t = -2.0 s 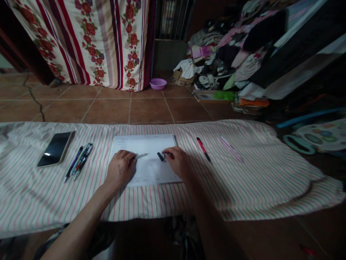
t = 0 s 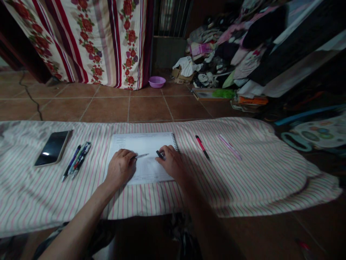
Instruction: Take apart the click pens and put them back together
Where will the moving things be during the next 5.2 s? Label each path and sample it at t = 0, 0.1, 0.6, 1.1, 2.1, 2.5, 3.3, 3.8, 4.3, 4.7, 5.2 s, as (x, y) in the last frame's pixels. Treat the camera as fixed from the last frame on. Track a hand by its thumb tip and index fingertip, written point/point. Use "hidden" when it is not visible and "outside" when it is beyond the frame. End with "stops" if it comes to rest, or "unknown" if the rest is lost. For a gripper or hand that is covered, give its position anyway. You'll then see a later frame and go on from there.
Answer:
black pen grip sleeve: (159, 155) (160, 155) (159, 155) (160, 154) (172, 143) (169, 143) (159, 145) (153, 147) (149, 151) stops
right hand: (159, 158)/(159, 153) (159, 157)/(160, 153) (158, 157)/(160, 154) (158, 156)/(161, 152) (171, 144)/(172, 144) (170, 143)/(169, 141) (162, 145)/(158, 141) (153, 151)/(155, 144) (150, 156)/(147, 148) (149, 155)/(147, 147) (149, 149)/(146, 145)

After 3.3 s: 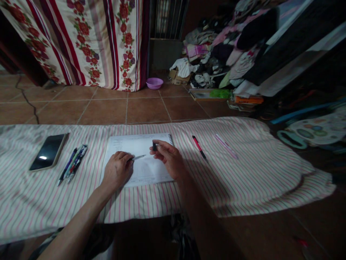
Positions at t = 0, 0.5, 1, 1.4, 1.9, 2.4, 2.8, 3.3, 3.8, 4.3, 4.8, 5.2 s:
black pen grip sleeve: (155, 147) (149, 149) (146, 152) (145, 151) (143, 152) (138, 156) (142, 153) (149, 148) stops
right hand: (158, 146)/(154, 142) (149, 153)/(152, 145) (147, 157)/(144, 149) (146, 157)/(144, 149) (145, 151)/(142, 147) (135, 163)/(136, 152) (141, 156)/(138, 156) (149, 149)/(146, 151) (149, 150)/(148, 152) (148, 150)/(148, 152) (146, 151)/(145, 149) (150, 153)/(149, 149)

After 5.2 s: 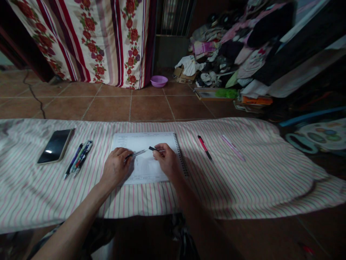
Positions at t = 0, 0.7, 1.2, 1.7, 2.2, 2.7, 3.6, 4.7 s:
black pen grip sleeve: (153, 149) (150, 152) (149, 153) (148, 153) (145, 155) (141, 157) (146, 153) (150, 149)
left hand: (132, 157)/(133, 155) (133, 157)/(134, 155) (134, 158)/(136, 156) (134, 158)/(136, 156) (135, 158)/(137, 156) (137, 159)/(139, 156) (140, 158)/(140, 156) (141, 159)/(145, 156)
right hand: (155, 151)/(154, 147) (154, 153)/(152, 150) (153, 154)/(151, 151) (152, 155)/(150, 151) (148, 156)/(147, 152) (145, 158)/(143, 153) (145, 156)/(145, 153) (148, 151)/(147, 149)

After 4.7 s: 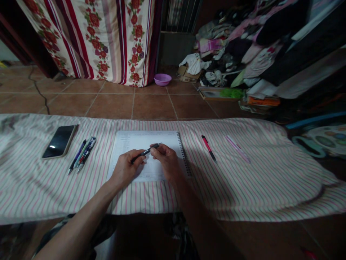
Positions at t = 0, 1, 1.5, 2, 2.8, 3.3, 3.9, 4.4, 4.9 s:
left hand: (145, 157)/(148, 154) (148, 158)/(149, 155) (147, 159)/(148, 155) (150, 158)/(149, 156) (150, 160)/(149, 158) (147, 160)/(148, 159) (149, 160)/(148, 159) stops
right hand: (151, 149)/(151, 148) (153, 148)/(149, 144) (151, 148)/(155, 155) (151, 149)/(146, 145) (151, 148)/(148, 150) (148, 149)/(151, 153) (150, 150)/(147, 147) (148, 150)/(150, 154) (147, 150)/(148, 154)

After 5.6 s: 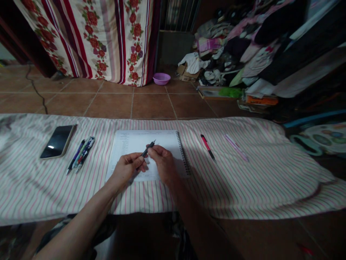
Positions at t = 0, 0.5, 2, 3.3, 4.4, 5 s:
black click pen body with refill: (142, 155) (142, 154) (143, 153) (143, 154) (149, 156) (144, 155)
black pen grip sleeve: (150, 146) (150, 145) (152, 144) (153, 145) (157, 148) (152, 146)
right hand: (149, 149)/(146, 149) (150, 149)/(146, 145) (150, 149)/(148, 146) (150, 149)/(148, 149) (157, 151)/(154, 146) (153, 149)/(151, 144)

